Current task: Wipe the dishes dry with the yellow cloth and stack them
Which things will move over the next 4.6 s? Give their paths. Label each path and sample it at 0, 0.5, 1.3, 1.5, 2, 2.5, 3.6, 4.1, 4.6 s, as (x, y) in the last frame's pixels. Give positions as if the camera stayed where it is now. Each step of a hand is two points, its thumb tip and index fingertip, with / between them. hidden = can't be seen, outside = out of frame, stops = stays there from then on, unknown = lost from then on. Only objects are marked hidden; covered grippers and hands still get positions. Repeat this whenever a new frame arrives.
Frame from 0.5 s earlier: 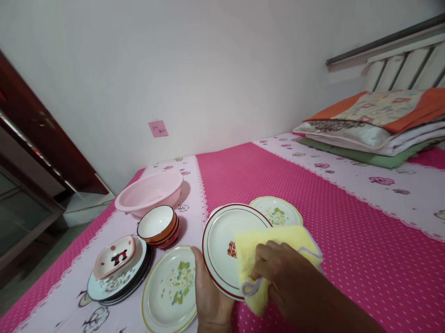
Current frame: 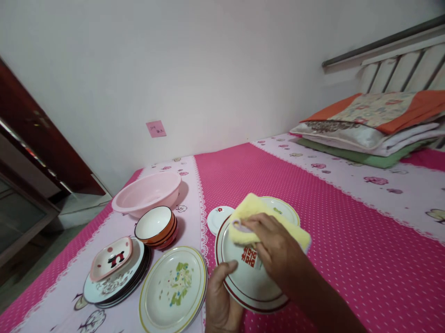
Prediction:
yellow cloth: (261, 217) (236, 240) (268, 234) (255, 246) (259, 230) (224, 246) (291, 268) (241, 246) (240, 248)
red-rimmed plate with red motif: (253, 259) (245, 254) (233, 246) (218, 242) (226, 245) (247, 245) (241, 254) (208, 242) (233, 240)
right hand: (259, 240)/(237, 226) (244, 263)/(219, 234) (261, 219)/(258, 223) (248, 231)/(247, 241) (258, 228)/(252, 211) (214, 278)/(200, 262) (261, 228)/(253, 218) (228, 267)/(213, 247) (219, 283)/(205, 266)

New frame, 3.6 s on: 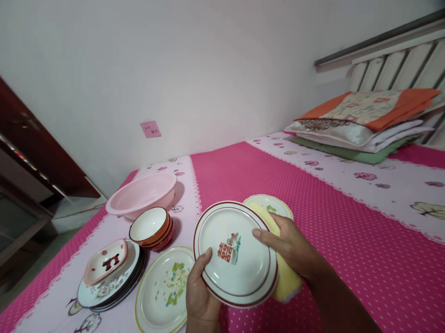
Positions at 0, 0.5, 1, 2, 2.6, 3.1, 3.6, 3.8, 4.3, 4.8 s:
yellow cloth: (282, 264) (233, 244) (233, 246) (227, 267) (245, 229) (281, 251) (235, 281) (270, 240) (242, 222) (224, 246)
red-rimmed plate with red motif: (234, 253) (202, 241) (227, 239) (211, 247) (248, 264) (241, 250) (220, 245) (229, 246) (235, 252) (210, 242)
left hand: (216, 248)/(220, 241) (191, 242)/(204, 232) (196, 251)/(204, 243) (172, 253)/(198, 233) (240, 257)/(248, 245) (222, 256)/(225, 244) (193, 248)/(212, 236) (193, 248)/(215, 231) (200, 249)/(221, 234) (178, 252)/(197, 237)
right hand: (253, 226)/(246, 217) (220, 265)/(205, 246) (212, 282)/(199, 266) (239, 287)/(223, 295) (256, 240)/(239, 227) (282, 230)/(271, 219) (247, 276)/(226, 261) (268, 234)/(257, 219) (244, 238)/(226, 228) (220, 277)/(206, 279)

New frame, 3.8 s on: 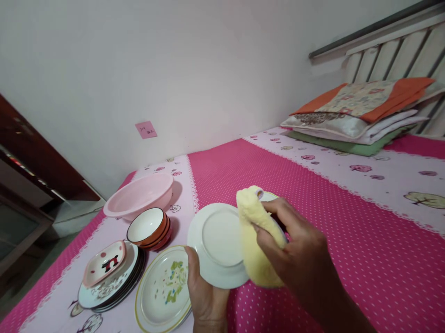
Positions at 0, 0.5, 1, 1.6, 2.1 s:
yellow cloth: (259, 237) (235, 220) (217, 244) (202, 255) (258, 231)
red-rimmed plate with red motif: (222, 244) (228, 250) (205, 240) (183, 248) (226, 212)
left hand: (187, 248)/(208, 230) (194, 248)/(214, 232) (173, 252)/(192, 236) (161, 248)/(179, 231) (199, 238)/(194, 232)
right hand: (257, 231)/(246, 217) (236, 236)/(219, 227) (213, 275)/(200, 277) (203, 269)/(188, 248) (247, 214)/(251, 209)

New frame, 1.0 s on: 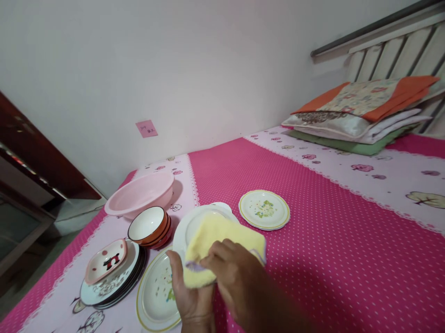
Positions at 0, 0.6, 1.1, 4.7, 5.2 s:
yellow cloth: (219, 242) (204, 253) (260, 230) hidden (274, 236)
red-rimmed plate with red motif: (207, 239) (186, 246) (228, 210) (262, 205) (265, 205)
left hand: (175, 250)/(193, 234) (163, 246)/(181, 229) (200, 237)/(195, 230) (262, 215)/(262, 227) unknown
right hand: (215, 273)/(202, 275) (205, 267)/(190, 246) (249, 213)/(252, 208) unknown

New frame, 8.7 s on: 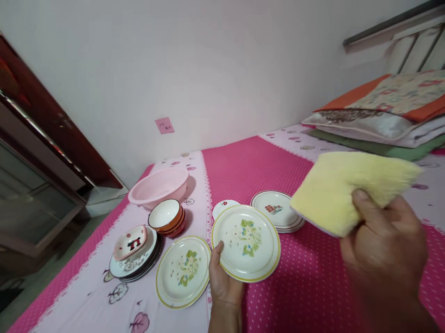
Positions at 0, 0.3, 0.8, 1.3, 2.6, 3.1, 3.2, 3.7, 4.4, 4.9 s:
yellow cloth: (349, 190) (284, 204) (260, 233) (235, 251) (239, 236) (272, 231) (272, 243) (239, 255) (271, 242) (238, 234)
yellow-rimmed floral plate: (245, 242) (251, 245) (255, 249) (261, 246) hidden (246, 247) (239, 244) (243, 242) (242, 244) (258, 247)
left hand: (224, 241)/(233, 231) (225, 239)/(237, 231) (229, 239)/(245, 230) (222, 241)/(237, 231) unknown
right hand: (352, 191)/(351, 179) (297, 209)/(290, 203) (273, 248)/(259, 244) (246, 263)/(234, 269) (239, 264)/(213, 246) (273, 236)/(267, 231) (270, 246)/(263, 241) (236, 290)/(221, 279) (268, 246)/(259, 240) (234, 256)/(221, 242)

